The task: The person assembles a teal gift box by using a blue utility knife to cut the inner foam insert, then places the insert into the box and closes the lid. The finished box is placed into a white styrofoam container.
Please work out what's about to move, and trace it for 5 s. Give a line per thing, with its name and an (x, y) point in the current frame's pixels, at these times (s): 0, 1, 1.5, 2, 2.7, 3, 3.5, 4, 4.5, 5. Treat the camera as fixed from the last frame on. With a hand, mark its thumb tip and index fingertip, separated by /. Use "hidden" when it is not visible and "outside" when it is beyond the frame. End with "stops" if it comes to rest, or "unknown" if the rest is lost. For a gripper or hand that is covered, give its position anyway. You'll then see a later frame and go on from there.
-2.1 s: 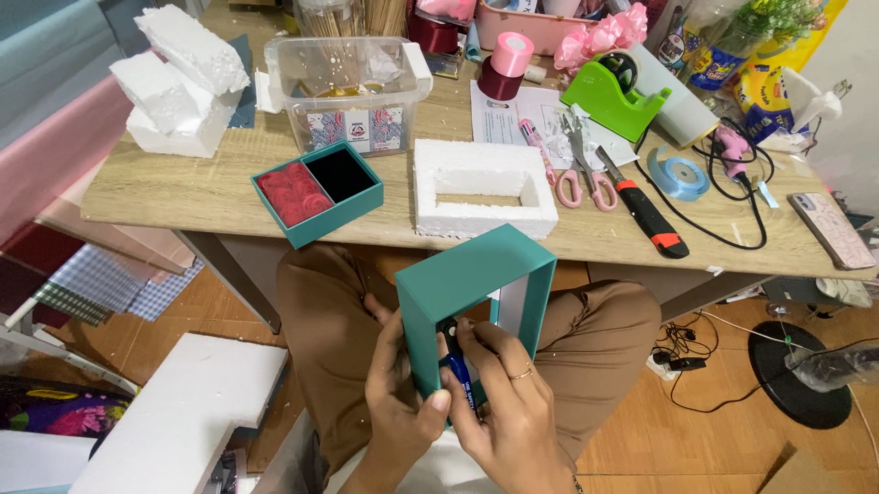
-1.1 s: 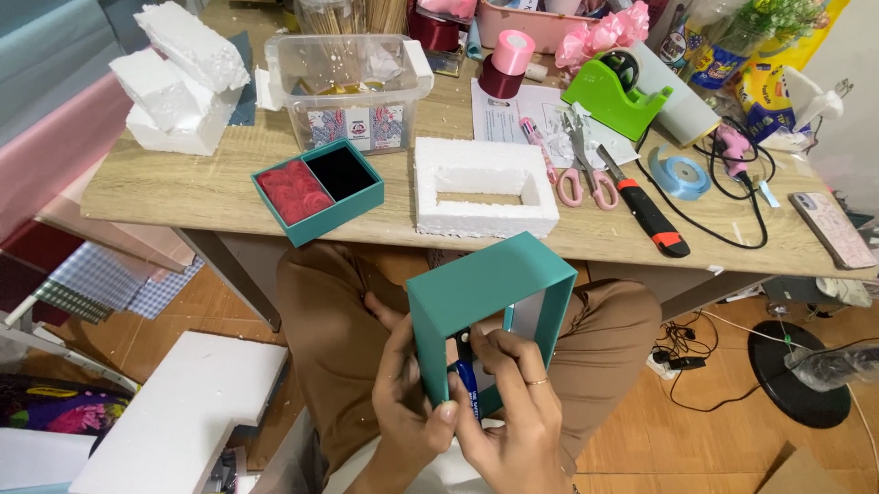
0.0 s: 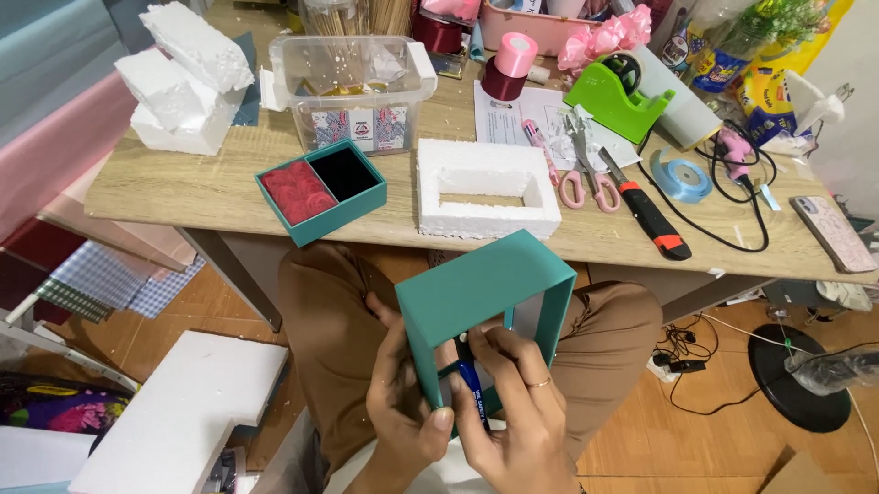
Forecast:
teal box lid with window: (483, 324) (475, 319) (469, 316) (466, 315) (471, 318) (469, 317) (472, 322) (462, 317) stops
blue-handled cutting pliers: (468, 370) (476, 323) (472, 309) (470, 308) (470, 314) (467, 313) (471, 322) (464, 313) stops
left hand: (443, 407)/(413, 317) (450, 393)/(416, 314) (451, 390)/(415, 313) (451, 390)/(412, 310) (451, 394)/(412, 314) (451, 397)/(409, 317) (454, 404)/(411, 322) (445, 397)/(405, 317) stops
right hand: (463, 377)/(472, 338) (471, 334)/(480, 291) (466, 319)/(477, 283) (466, 324)/(475, 286) (463, 319)/(473, 284) (463, 317)/(471, 289) (467, 325)/(475, 306) (458, 317)/(468, 289) stops

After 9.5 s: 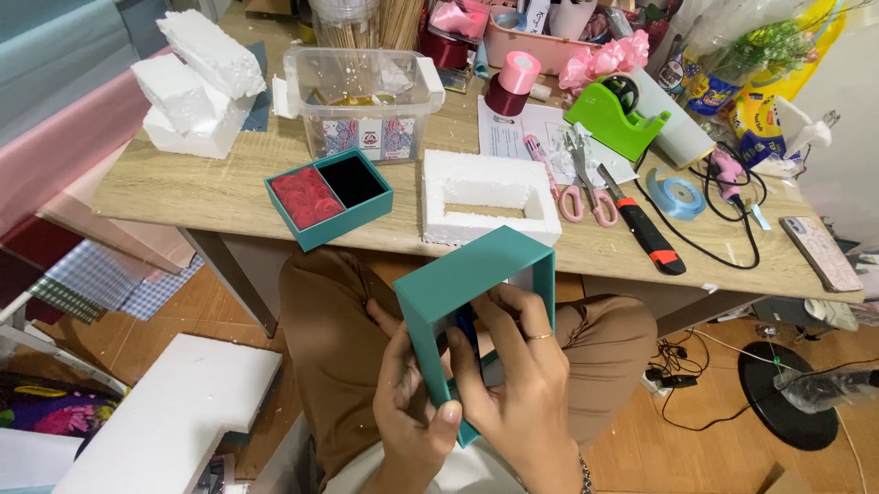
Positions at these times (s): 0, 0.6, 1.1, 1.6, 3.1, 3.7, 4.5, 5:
right hand: (463, 331)/(471, 301) (466, 329)/(474, 303) (464, 318)/(477, 301) (472, 351)/(478, 310) (462, 329)/(471, 290) (473, 333)/(480, 296) stops

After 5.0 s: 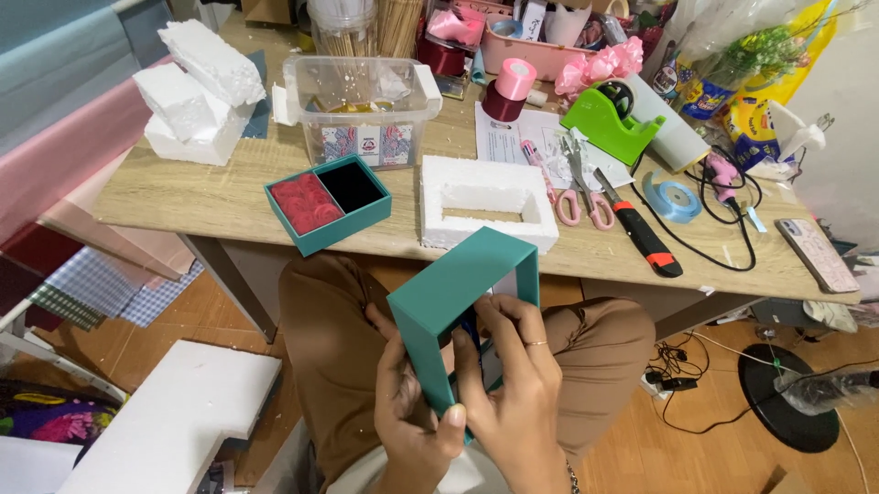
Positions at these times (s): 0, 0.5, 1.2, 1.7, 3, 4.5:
teal box lid with window: (463, 324) (461, 323) (467, 323) (466, 322) (470, 320) (165, 266)
blue-handled cutting pliers: (468, 325) (468, 324) (475, 328) (475, 330) (488, 328) (574, 241)
left hand: (457, 407)/(412, 326) (456, 406)/(407, 327) (460, 408)/(411, 324) (459, 415)/(410, 329) (464, 410)/(417, 327) (168, 335)/(121, 303)
right hand: (466, 333)/(472, 305) (463, 333)/(472, 303) (470, 336)/(479, 304) (470, 332)/(478, 309) (479, 329)/(476, 307) (574, 252)/(580, 238)

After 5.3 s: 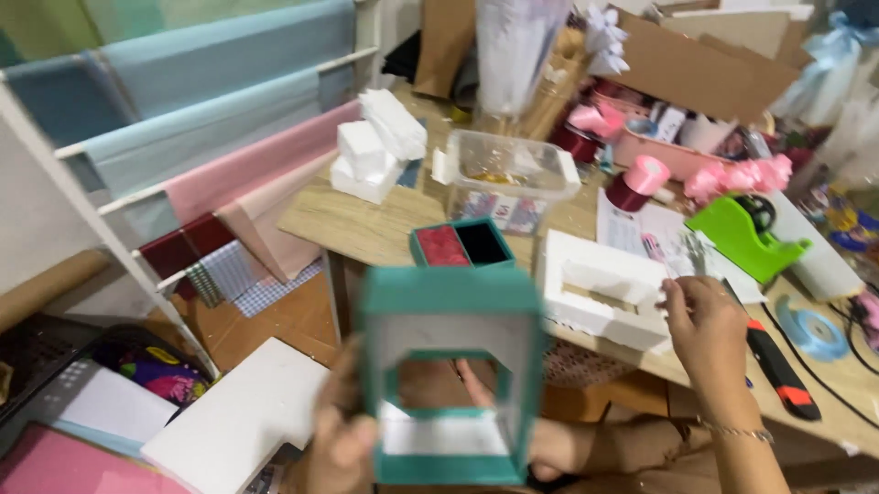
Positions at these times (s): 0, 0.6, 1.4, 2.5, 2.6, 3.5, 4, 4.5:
teal box lid with window: (449, 377) (523, 404) (667, 336) (569, 388) (560, 389) (549, 395) (542, 395) (542, 395)
teal box base with red roses: (461, 247) (461, 247) (467, 253) (495, 385) (496, 391) (488, 403) stops
left hand: (371, 424)/(379, 336) (480, 458)/(505, 361) (462, 289)/(414, 226) (453, 355)/(466, 309) (464, 357)/(473, 310) (473, 362)/(481, 316) stops
right hand: (670, 285)/(667, 301) (678, 360)/(544, 347) (763, 371)/(696, 343) (577, 457)/(608, 381) (567, 459)/(605, 381) (551, 472)/(601, 385) (543, 473)/(594, 384) (544, 473)/(590, 385)

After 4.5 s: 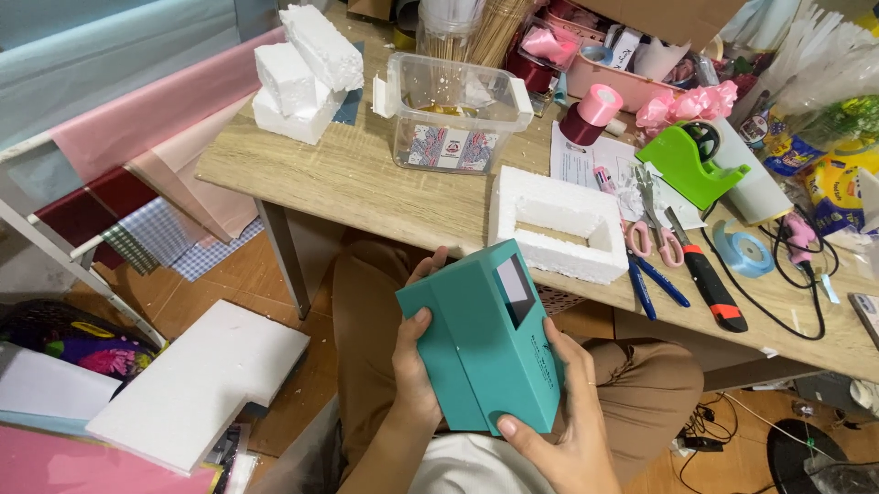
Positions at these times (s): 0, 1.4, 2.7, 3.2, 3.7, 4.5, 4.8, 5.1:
teal box lid with window: (499, 338) (457, 311) (422, 300) (510, 370) (518, 369) (489, 370) (486, 369) (480, 365)
teal box base with red roses: (439, 357) (403, 346) (364, 329) (455, 375) (469, 374) (485, 363) stops
left hand: (426, 308)/(435, 261) (376, 310)/(379, 267) (343, 311)/(350, 261) (452, 338)/(466, 283) (465, 331)/(479, 273) (419, 327)/(474, 266) (435, 346)/(469, 275) (421, 350)/(456, 280)
right hand: (502, 414)/(547, 323) (624, 391)/(624, 402) (516, 428)/(478, 428) (511, 428)/(582, 295) (512, 399)/(571, 298) (469, 420)/(535, 301) (468, 447)/(532, 304) (549, 368)/(553, 311)

